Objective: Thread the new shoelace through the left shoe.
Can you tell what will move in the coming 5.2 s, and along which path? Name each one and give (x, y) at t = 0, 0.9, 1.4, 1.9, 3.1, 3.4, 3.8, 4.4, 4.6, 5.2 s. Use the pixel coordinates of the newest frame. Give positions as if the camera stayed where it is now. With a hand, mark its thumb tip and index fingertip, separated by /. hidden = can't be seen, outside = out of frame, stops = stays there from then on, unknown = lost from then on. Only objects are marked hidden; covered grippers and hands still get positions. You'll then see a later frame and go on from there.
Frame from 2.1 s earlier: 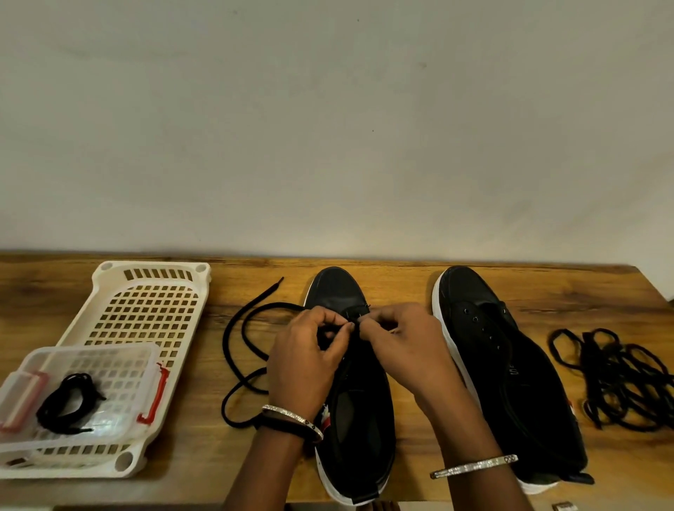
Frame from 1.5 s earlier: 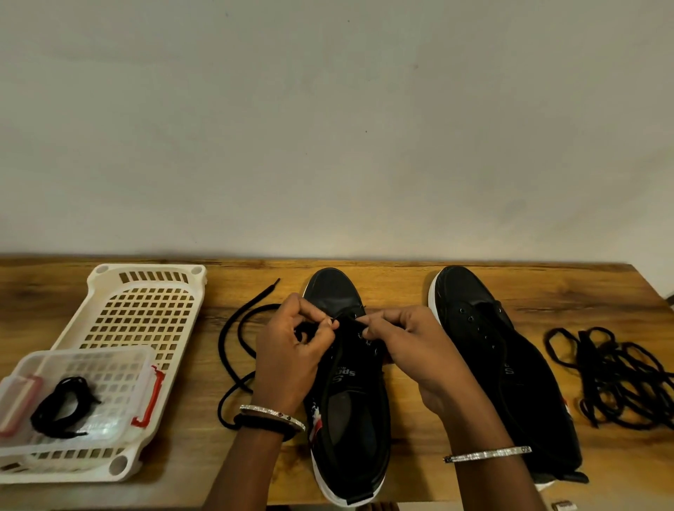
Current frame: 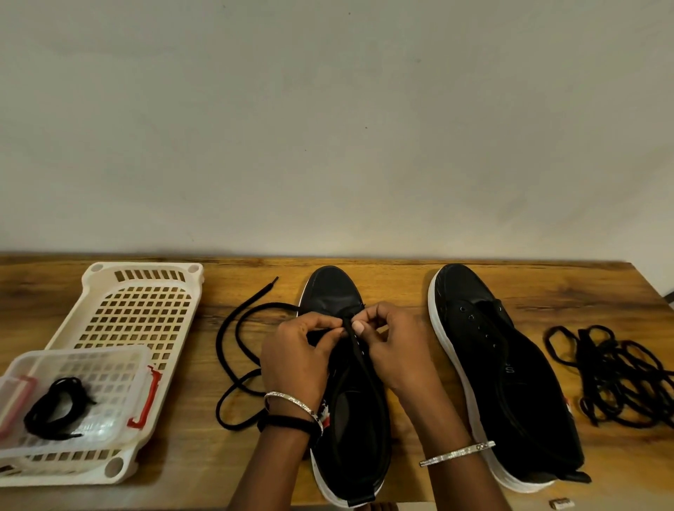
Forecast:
black shoelace: (241, 335) (245, 321) (251, 319) (369, 327) (366, 325) (372, 311) (379, 328) (345, 320) stops
left hand: (341, 326)/(340, 321) (354, 345)/(324, 281) (346, 345)/(335, 299) (350, 345)/(335, 299) (353, 342)/(315, 287) (350, 342)/(320, 291) (349, 342)/(323, 295) (316, 337)/(325, 314) (327, 328)/(333, 318) (316, 320)/(323, 305)
right hand: (355, 322)/(353, 322) (368, 310)/(366, 305) (368, 314)/(369, 323) (413, 285)/(419, 300) (368, 329)/(373, 337) (406, 291)/(395, 294) (400, 291)/(406, 305) (360, 325)/(361, 322) (359, 329)/(357, 322) (370, 315)/(369, 323)

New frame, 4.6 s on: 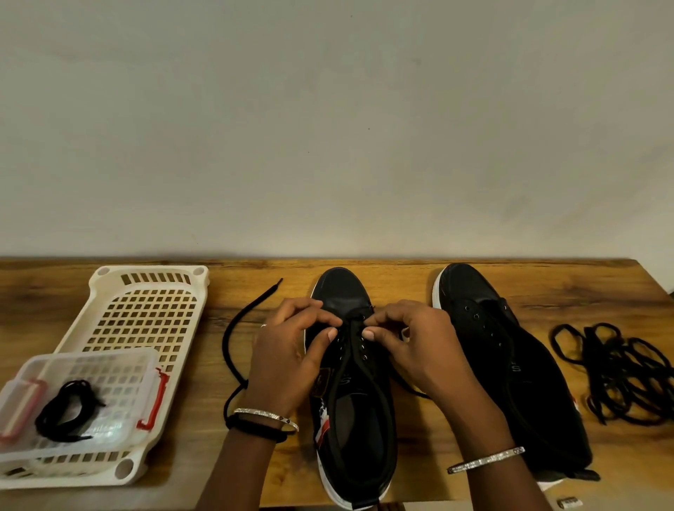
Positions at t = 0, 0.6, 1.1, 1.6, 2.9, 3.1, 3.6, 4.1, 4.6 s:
black shoelace: (350, 321) (351, 320) (351, 320) (367, 321) (348, 320) (353, 318) (352, 321) (355, 320) (359, 321)
left hand: (333, 328)/(338, 319) (322, 320)/(329, 306) (327, 317)/(336, 315) (345, 318)/(349, 318) (318, 318)/(330, 314) (333, 317)/(342, 310) (329, 331)/(332, 311) (335, 321)/(343, 312) (339, 323)/(349, 322)
right hand: (365, 330)/(363, 323) (376, 316)/(374, 323) (369, 321)/(372, 327) (383, 322)/(384, 340) (364, 329)/(362, 324) (370, 319)/(366, 325) (387, 305)/(385, 315) (372, 317)/(371, 325) (376, 315)/(377, 338)

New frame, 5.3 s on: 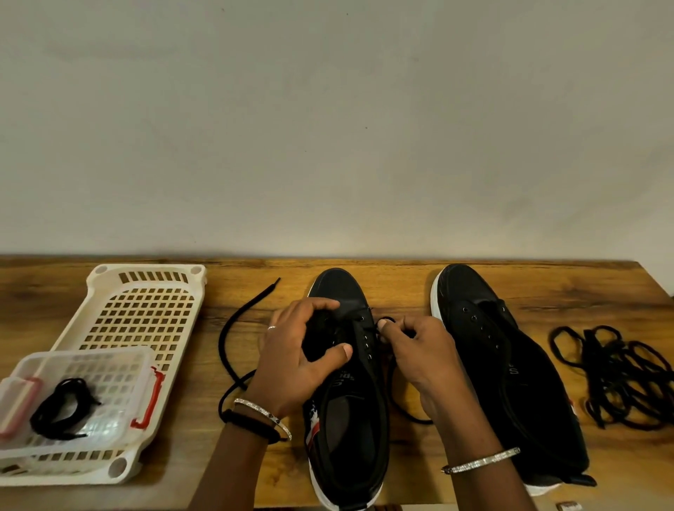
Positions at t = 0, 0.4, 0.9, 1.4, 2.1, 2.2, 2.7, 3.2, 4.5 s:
black shoelace: (363, 323) (349, 323) (340, 322) (340, 321) (339, 320) (340, 321) (350, 308) (341, 309) (343, 315)
left hand: (348, 348)/(340, 304) (317, 336)/(306, 335) (291, 322)/(298, 336) (290, 295)/(306, 285) (277, 300)/(282, 301) (269, 305)/(274, 309) (269, 292)/(278, 283) (308, 293)/(319, 310) (319, 315)/(325, 302)
right hand: (380, 317)/(377, 340) (376, 318)/(372, 339) (375, 315)/(369, 337) (367, 281)/(372, 291) (427, 265)/(423, 294) (482, 248)/(473, 271) (443, 259)/(419, 288) (363, 285)/(356, 329) (337, 343)/(358, 313)

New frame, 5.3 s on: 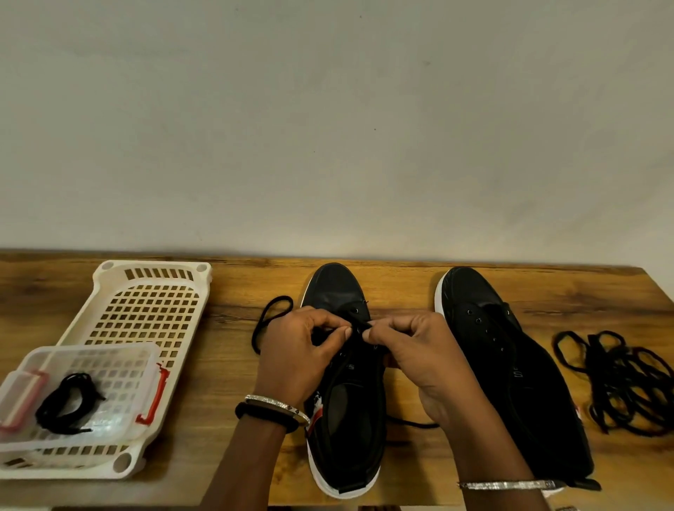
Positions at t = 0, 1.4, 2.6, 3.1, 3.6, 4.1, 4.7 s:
black shoelace: (356, 326) (390, 336) (391, 332) (395, 345) (397, 345) (393, 347) (382, 337)
left hand: (348, 326)/(351, 324) (353, 347)/(330, 280) (349, 342)/(321, 281) (349, 340)/(321, 283) (347, 339)/(327, 287) (344, 338)/(342, 302) (341, 335)/(340, 303)
right hand: (366, 336)/(359, 336) (422, 293)/(425, 304) (396, 311)/(398, 319) (392, 322)/(391, 320) (397, 347)/(394, 361) (368, 331)/(357, 323) (366, 333)/(366, 315)

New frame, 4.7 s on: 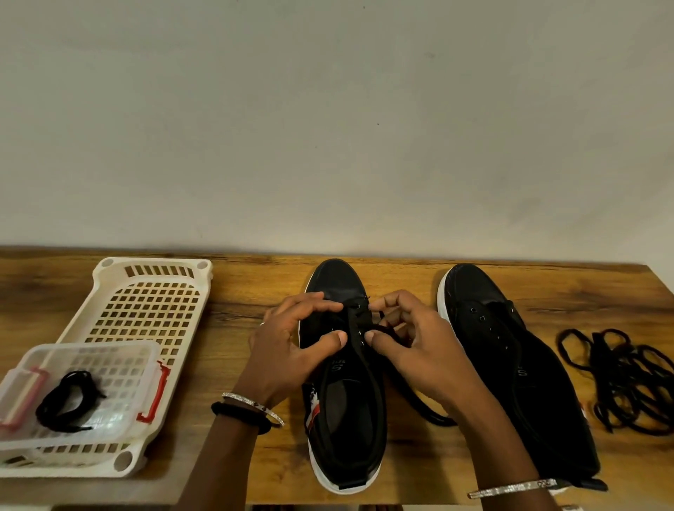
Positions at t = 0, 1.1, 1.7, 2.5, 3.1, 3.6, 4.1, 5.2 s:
black shoelace: (384, 335) (394, 356) (400, 354) (395, 342) (348, 312) (389, 305) (415, 308) (365, 293)
left hand: (343, 333)/(342, 300) (341, 334)/(341, 303) (343, 334)/(341, 301) (310, 316)/(321, 297) (351, 314)/(350, 289) (306, 305)/(305, 312) (341, 296)/(343, 313) (322, 286)/(339, 290)
right hand: (369, 331)/(369, 313) (368, 325)/(365, 318) (386, 339)/(393, 345) (374, 349)/(370, 338) (348, 295)/(347, 324) (513, 250)/(484, 254) (489, 257)/(472, 229) (355, 310)/(347, 322)

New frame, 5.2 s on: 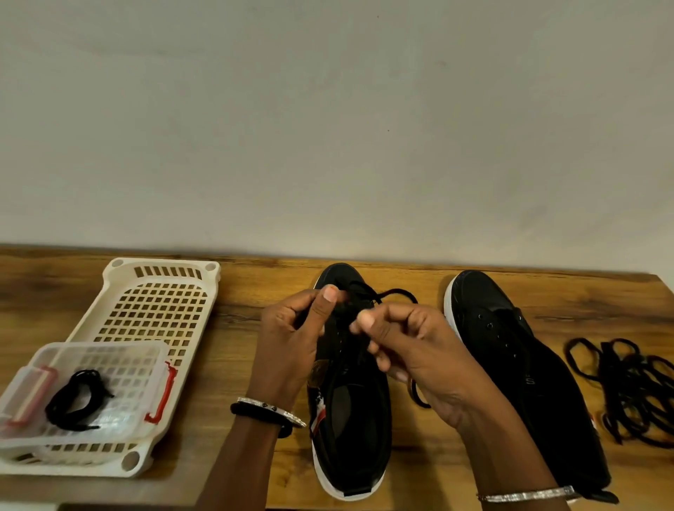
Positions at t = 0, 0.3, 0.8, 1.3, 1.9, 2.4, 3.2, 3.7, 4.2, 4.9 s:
black shoelace: (374, 298) (380, 294) (374, 298) (375, 303) (364, 304) (373, 309) (354, 314) (355, 299) (352, 304) (347, 305)
black sneaker with white sole: (350, 382) (350, 382) (348, 382) (347, 382) (343, 383) (341, 384) (332, 381) stops
left hand: (332, 290)/(347, 294) (362, 351)/(345, 320) (336, 347)/(342, 330) (318, 345)/(338, 332) (320, 343)/(335, 334) (321, 338)/(335, 323) (254, 303)/(266, 307) (271, 307)/(274, 313) (292, 332)/(285, 330) (298, 349)/(295, 333)
right hand: (364, 315)/(355, 326) (390, 305)/(391, 298) (354, 316)/(353, 313) (353, 325)/(350, 322) (349, 333)/(348, 327) (343, 339)/(347, 330) (381, 320)/(387, 305) (316, 358)/(334, 281) (344, 350)/(373, 264) (345, 344)/(378, 264)

